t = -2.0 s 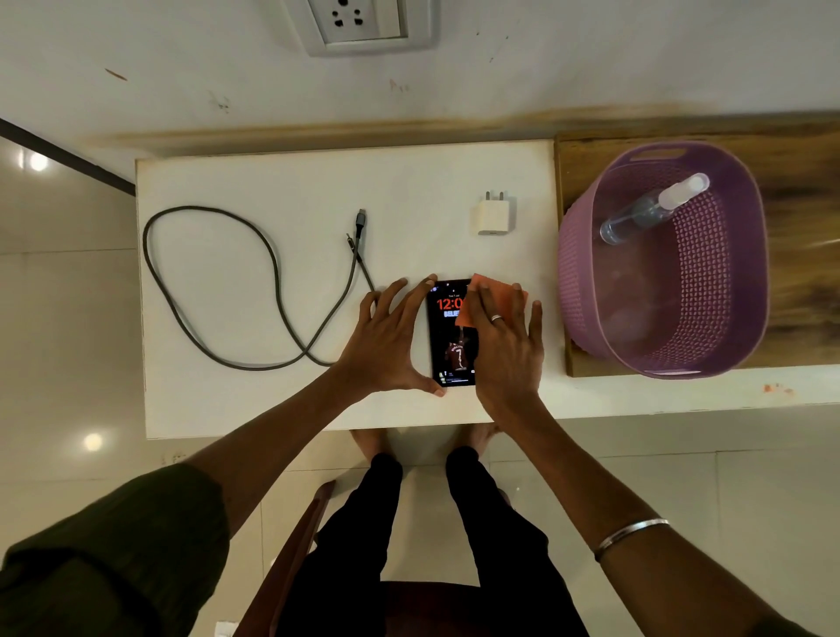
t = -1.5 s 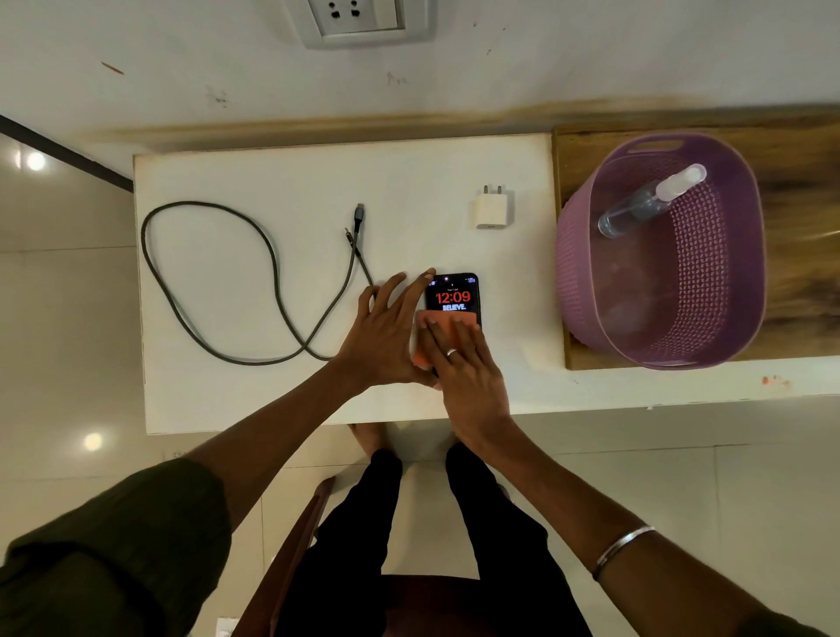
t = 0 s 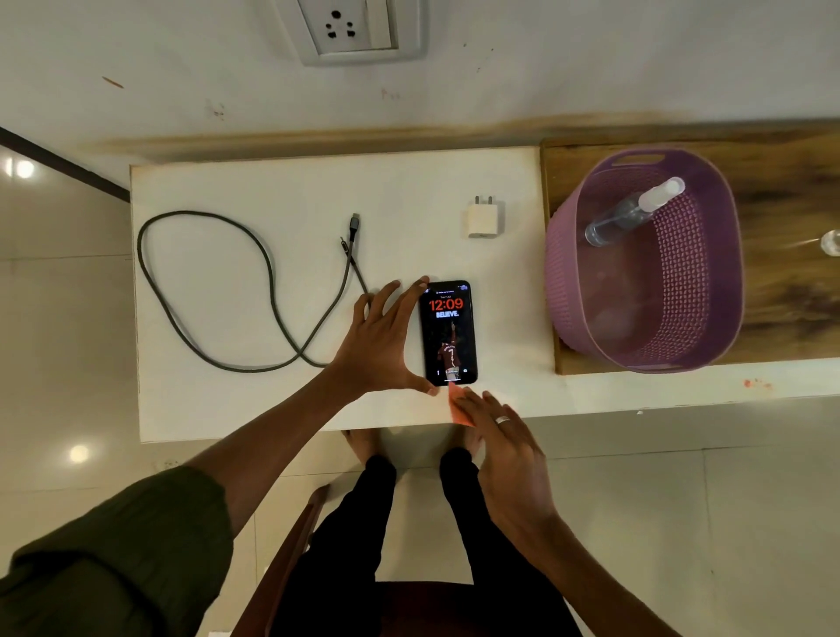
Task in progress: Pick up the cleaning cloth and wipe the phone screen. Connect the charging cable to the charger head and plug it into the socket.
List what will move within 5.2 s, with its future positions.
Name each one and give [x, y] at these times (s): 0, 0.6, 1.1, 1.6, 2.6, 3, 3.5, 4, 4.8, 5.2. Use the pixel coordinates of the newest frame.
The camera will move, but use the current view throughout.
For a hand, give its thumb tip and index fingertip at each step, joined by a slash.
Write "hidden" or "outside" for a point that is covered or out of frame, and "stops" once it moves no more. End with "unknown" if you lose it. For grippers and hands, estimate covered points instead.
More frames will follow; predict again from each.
orange cleaning cloth: [459, 403] [618, 279] [608, 290] [610, 299] stops
dark charging cable: [143, 230] [143, 230] [143, 230] [143, 230] [131, 222] [125, 218] [98, 215] [67, 214] [61, 209] [72, 207]
white charger head: [483, 219] [483, 219] [483, 219] [483, 219] [476, 221] [480, 210] [435, 194] [391, 183] [388, 175] [389, 161]
left hand: [442, 394]/[420, 285] [440, 396]/[420, 287] [440, 396]/[421, 287] [440, 396]/[422, 287] [342, 238]/[337, 242] [330, 226]/[330, 221] [341, 207]/[348, 187] [350, 197]/[353, 182] [348, 189]/[356, 194] [353, 176]/[361, 185]
right hand: [480, 445]/[465, 390] [650, 294]/[630, 263] [627, 319]/[617, 298] [624, 315]/[624, 303] [476, 251]/[480, 207] [469, 226]/[487, 193] [416, 198]/[426, 163] [374, 213]/[385, 159] [373, 206]/[384, 146] [371, 192]/[383, 128]

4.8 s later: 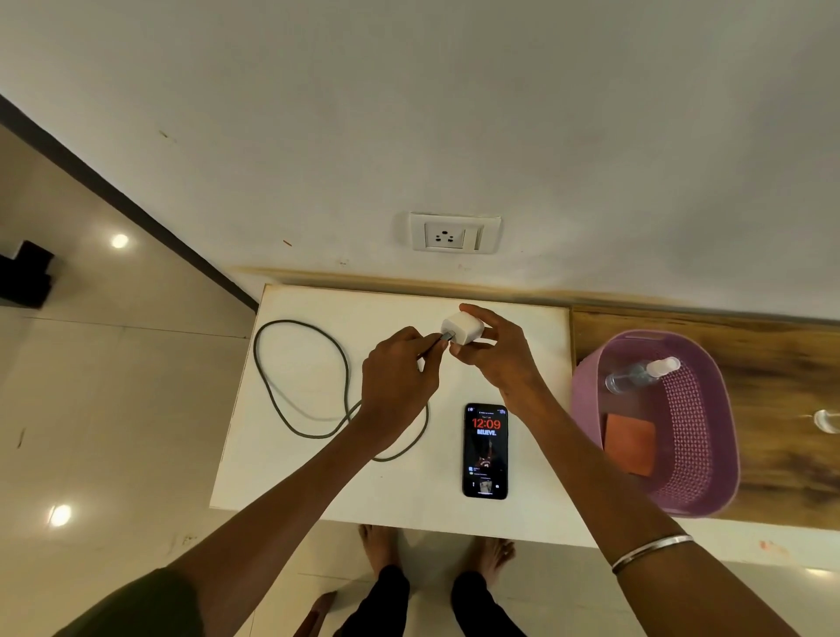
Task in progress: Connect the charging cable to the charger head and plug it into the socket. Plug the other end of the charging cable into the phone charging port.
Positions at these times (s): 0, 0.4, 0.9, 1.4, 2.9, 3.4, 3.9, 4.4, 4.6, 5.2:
white charger head: [462, 327] [465, 319] [468, 317] [463, 309] [445, 251] stops
left hand: [438, 338]/[441, 340] [443, 330]/[446, 335] [453, 326]/[450, 328] [458, 311]/[458, 318] [442, 263]/[442, 268] [437, 256]/[427, 260] [451, 389]/[437, 416] [440, 404]/[422, 394] [428, 409]/[423, 400] [432, 413]/[434, 398]
right hand: [450, 349]/[463, 309] [451, 340]/[465, 300] [454, 332]/[468, 295] [463, 332]/[477, 278] [512, 370]/[505, 347] [506, 355]/[503, 330] [508, 384]/[501, 359] [477, 444]/[517, 422] [453, 459]/[510, 438] [454, 461]/[501, 440]

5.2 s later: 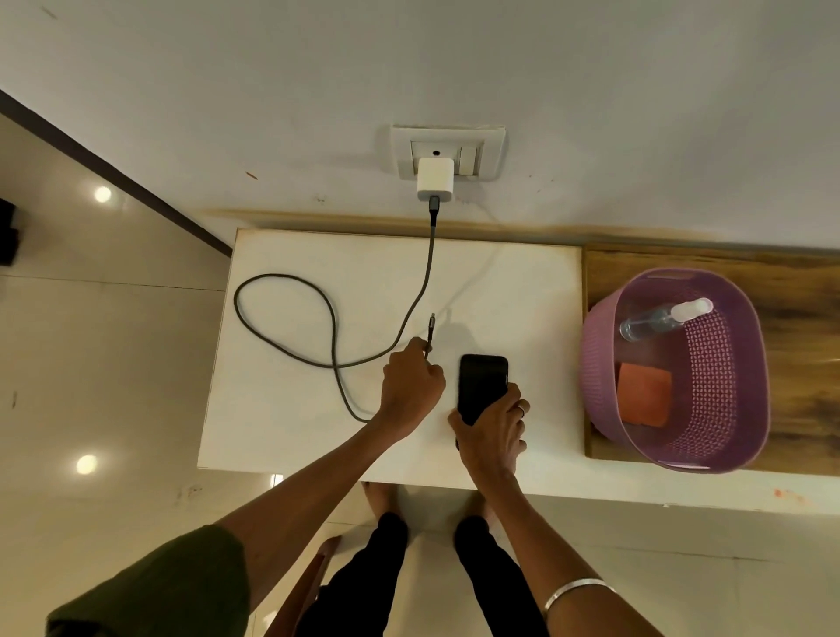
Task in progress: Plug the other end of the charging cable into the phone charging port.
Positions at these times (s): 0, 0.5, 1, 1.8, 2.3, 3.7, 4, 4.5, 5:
black smartphone: [482, 399] [502, 366] [512, 260] [506, 275] [502, 292] [512, 277] [515, 270] [513, 268] [514, 279]
dark charging cable: [238, 292] [226, 288] [220, 297] [239, 301] [248, 304] [251, 308] [259, 309] stops
left hand: [428, 367]/[430, 351] [426, 337]/[438, 341] [447, 313]/[466, 299] [482, 312]/[485, 297] [487, 323]/[491, 307] [480, 330]/[488, 335] [488, 326]/[500, 335] [490, 326]/[505, 336] [503, 341]/[512, 351]
right hand: [452, 416]/[503, 393] [468, 373]/[522, 352] [479, 251]/[513, 269] [490, 272]/[480, 269] [487, 286]/[475, 280] [501, 273]/[503, 270] [501, 272]/[502, 269] [499, 268]/[496, 268] [502, 280]/[493, 281]

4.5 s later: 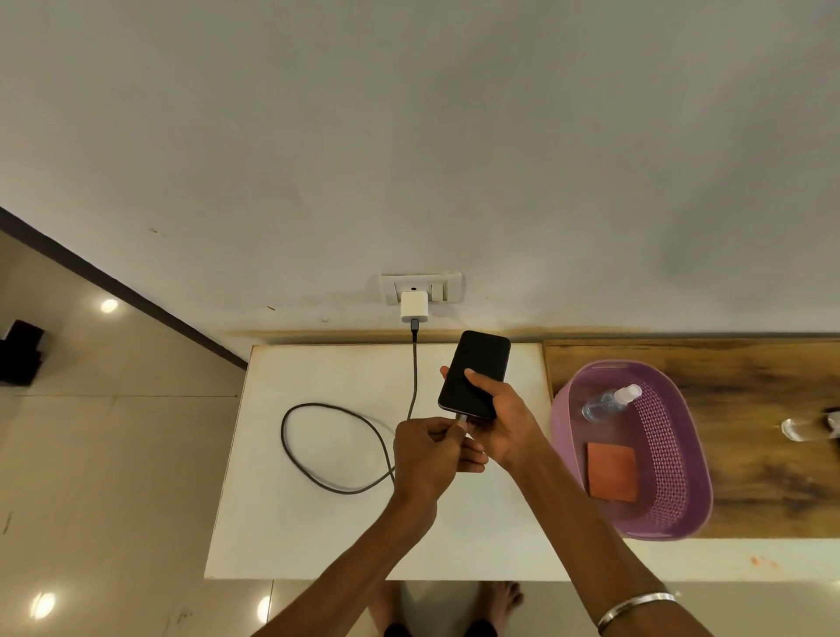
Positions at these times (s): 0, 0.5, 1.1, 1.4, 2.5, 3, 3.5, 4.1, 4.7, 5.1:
black smartphone: [475, 374] [476, 384] [475, 380] [488, 378] [478, 451] stops
left hand: [463, 421]/[474, 429] [474, 433]/[481, 440] [471, 437]/[481, 445] [450, 431]/[463, 443] [408, 455]/[423, 463] [406, 452]/[421, 461] [403, 446]/[415, 456] [399, 421]/[404, 408] [384, 401]/[384, 382] [394, 415]/[397, 397]
right hand: [466, 374]/[466, 372] [469, 383]/[465, 382] [512, 364]/[466, 369] [518, 364]/[481, 364] [474, 448]/[484, 444] [471, 452]/[497, 445] [472, 454]/[497, 450] [471, 373]/[472, 342] [441, 359]/[438, 299] [479, 363]/[468, 308]

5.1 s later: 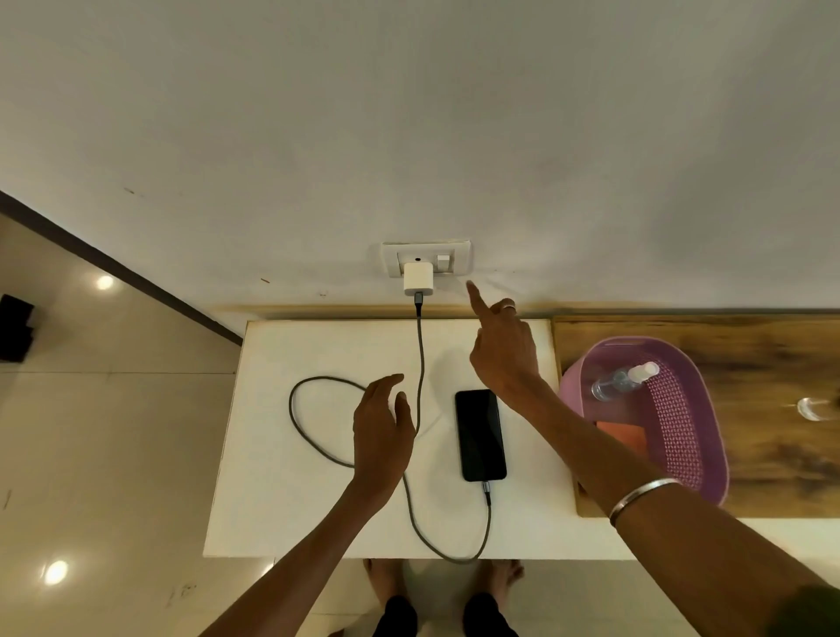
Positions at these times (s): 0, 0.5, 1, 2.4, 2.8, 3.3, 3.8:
black smartphone: [480, 435] [480, 435] [480, 435] [481, 434] [480, 434] [475, 424] [465, 389]
dark charging cable: [290, 394] [290, 394] [290, 394] [298, 393] [287, 407] [366, 360] [375, 347]
left hand: [397, 393]/[400, 374] [400, 425]/[399, 403] [399, 437]/[397, 414] [414, 426]/[425, 433] [408, 484]/[387, 459] [379, 499]/[403, 454] [384, 481]/[400, 447]
right hand: [487, 339]/[476, 281] [512, 456]/[519, 424] [483, 490]/[511, 470] [479, 503]/[510, 479] [483, 505]/[505, 479] [478, 489]/[498, 464] [468, 452]/[490, 428]

